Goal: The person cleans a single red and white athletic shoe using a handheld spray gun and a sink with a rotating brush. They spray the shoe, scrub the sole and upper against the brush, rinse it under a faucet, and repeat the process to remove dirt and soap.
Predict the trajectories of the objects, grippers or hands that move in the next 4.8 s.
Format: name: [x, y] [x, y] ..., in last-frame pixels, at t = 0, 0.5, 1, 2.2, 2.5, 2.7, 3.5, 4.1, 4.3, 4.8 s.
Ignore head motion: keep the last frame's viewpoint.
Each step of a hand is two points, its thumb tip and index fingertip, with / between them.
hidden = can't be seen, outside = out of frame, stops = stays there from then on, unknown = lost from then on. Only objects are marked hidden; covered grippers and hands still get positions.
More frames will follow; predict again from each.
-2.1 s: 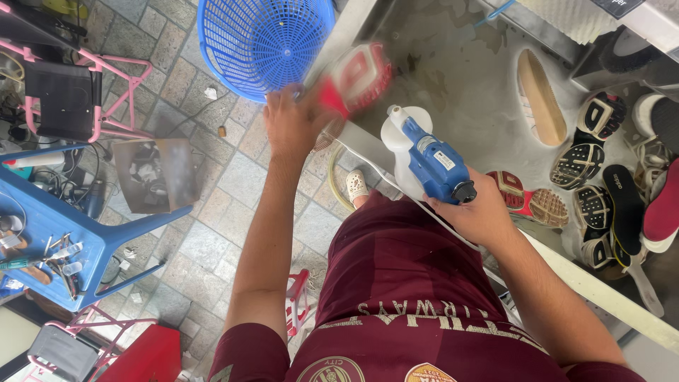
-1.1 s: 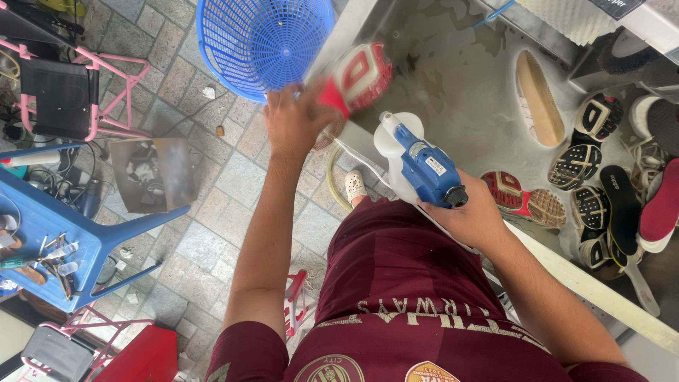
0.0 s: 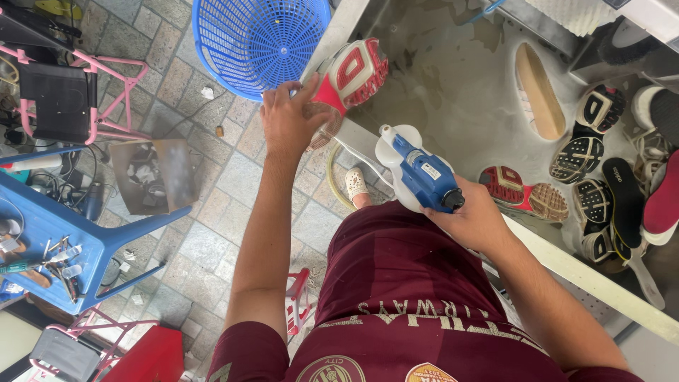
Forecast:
red and white athletic shoe: [336, 90] [338, 90] [339, 87] [340, 87] [340, 88] [339, 89] [333, 95] [335, 68] [336, 51] [346, 48]
blue spray gun with white bottle: [418, 171] [419, 175] [417, 179] [425, 170] [447, 164] [444, 168] [451, 164] [463, 168] [469, 169] [465, 174]
left hand: [332, 121]/[317, 78] [333, 124]/[320, 76] [334, 124]/[320, 76] [336, 123]/[307, 76] [336, 125]/[309, 79] [335, 125]/[308, 79] [312, 104]/[305, 81] [306, 89]/[304, 64] [320, 85]/[306, 52] [335, 92]/[312, 54]
right hand: [426, 211]/[430, 178] [426, 217]/[431, 182] [425, 219]/[429, 188] [424, 211]/[431, 184] [439, 206]/[446, 189] [439, 210]/[448, 191] [443, 205]/[450, 194] [452, 207]/[456, 192] [456, 207]/[463, 194] [452, 211]/[456, 196]

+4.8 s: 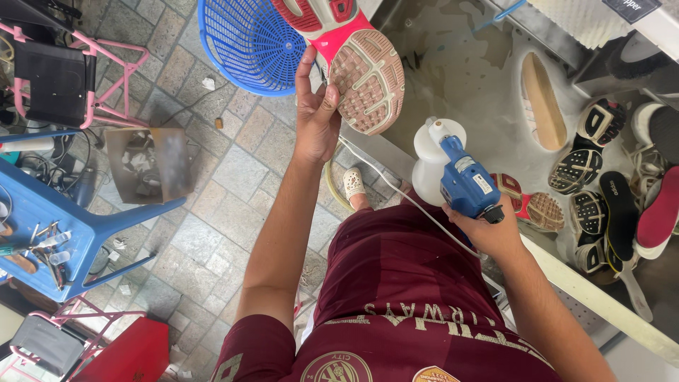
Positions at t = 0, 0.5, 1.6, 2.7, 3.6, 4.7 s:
red and white athletic shoe: [343, 45] [342, 43] [332, 75] [290, 82] [284, 52] [316, 62]
blue spray gun with white bottle: [459, 174] [458, 172] [446, 180] [441, 160] [438, 165] [444, 165]
left hand: [332, 89]/[309, 50] [336, 89]/[310, 50] [308, 120]/[308, 73] [265, 109]/[272, 69] [283, 112]/[242, 58] [318, 81]/[304, 93]
right hand: [446, 211]/[451, 195] [443, 210]/[449, 190] [434, 215]/[439, 200] [429, 201]/[435, 188] [430, 205]/[436, 188] [435, 206]/[437, 190]

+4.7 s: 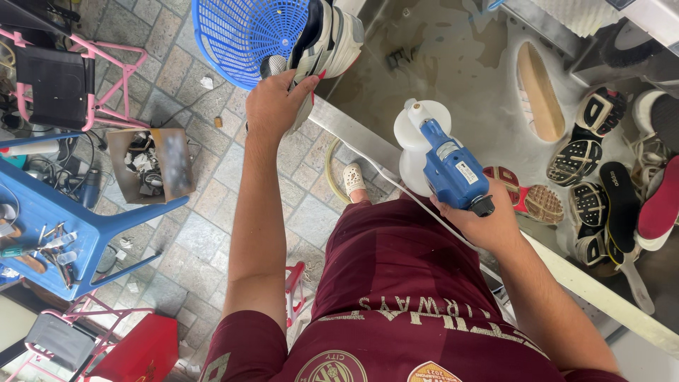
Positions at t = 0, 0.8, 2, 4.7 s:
red and white athletic shoe: [316, 58] [318, 58] [319, 61] [378, 154]
blue spray gun with white bottle: [446, 162] [442, 163] [428, 160] hidden
left hand: [318, 78]/[305, 90] [319, 79]/[305, 92] [308, 74]/[305, 91] [340, 190]/[335, 168]

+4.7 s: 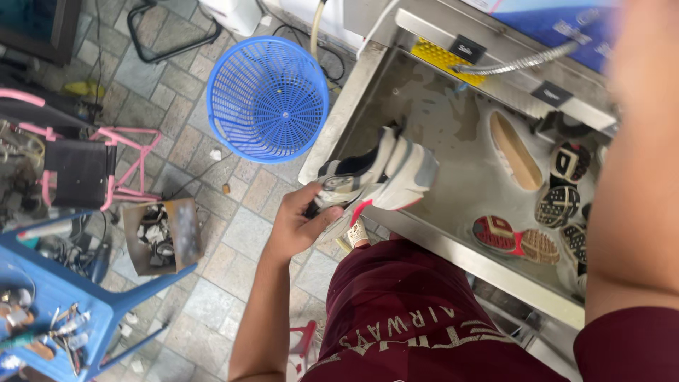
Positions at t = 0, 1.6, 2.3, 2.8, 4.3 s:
red and white athletic shoe: [373, 178] [590, 236] [463, 146] [448, 150] [543, 230]
left hand: [344, 212]/[338, 194] outside [451, 184]/[448, 162] [369, 132]/[363, 118] [558, 161]/[572, 168]

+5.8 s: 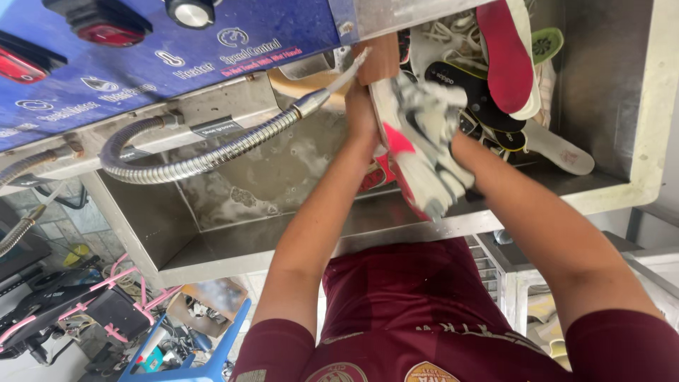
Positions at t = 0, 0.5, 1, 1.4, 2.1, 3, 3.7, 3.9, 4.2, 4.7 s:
red and white athletic shoe: [420, 144] [423, 143] [413, 133] [406, 117] [399, 112] [415, 141] [400, 101] [393, 102] [410, 108] [440, 144]
left hand: [363, 76]/[381, 71] [364, 75]/[381, 70] [353, 66]/[372, 69] [353, 50]/[367, 49] [355, 36]/[374, 37] [359, 38]/[368, 23] [357, 31]/[379, 27] [365, 40]/[381, 35] [374, 54]/[382, 52] [419, 178]/[404, 124]
right hand: [397, 119]/[387, 118] [401, 124]/[391, 125] [468, 162]/[445, 137] [420, 139]/[419, 109] [407, 146]/[410, 116] [423, 189]/[431, 156] [424, 108]/[424, 94] [409, 88]/[407, 83] [442, 103]/[441, 91] [479, 164]/[480, 140]

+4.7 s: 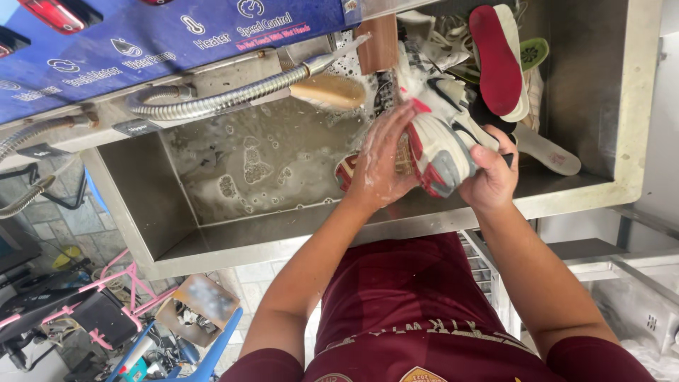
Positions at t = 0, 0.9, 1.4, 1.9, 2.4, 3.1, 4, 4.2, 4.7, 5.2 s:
red and white athletic shoe: [443, 133] [403, 106] [404, 128] [418, 145] [418, 130] [415, 129] [405, 113] [401, 112] [394, 98] [390, 92]
left hand: [422, 166]/[410, 110] [420, 145]/[386, 87] [407, 128]/[380, 98] [413, 118]/[407, 105] [405, 99]/[405, 96] [342, 75]/[374, 66] [341, 39]/[372, 33] [341, 36]/[376, 29] [364, 68]/[381, 62] [415, 125]/[364, 67]
right hand: [481, 153]/[481, 132] [416, 104]/[419, 90] [409, 76]/[402, 81] [409, 69]/[400, 69] [420, 154]/[433, 101] [423, 171]/[434, 145] [397, 140]/[425, 107] [394, 132]/[421, 105] [386, 100]/[409, 79] [376, 84]/[411, 60]

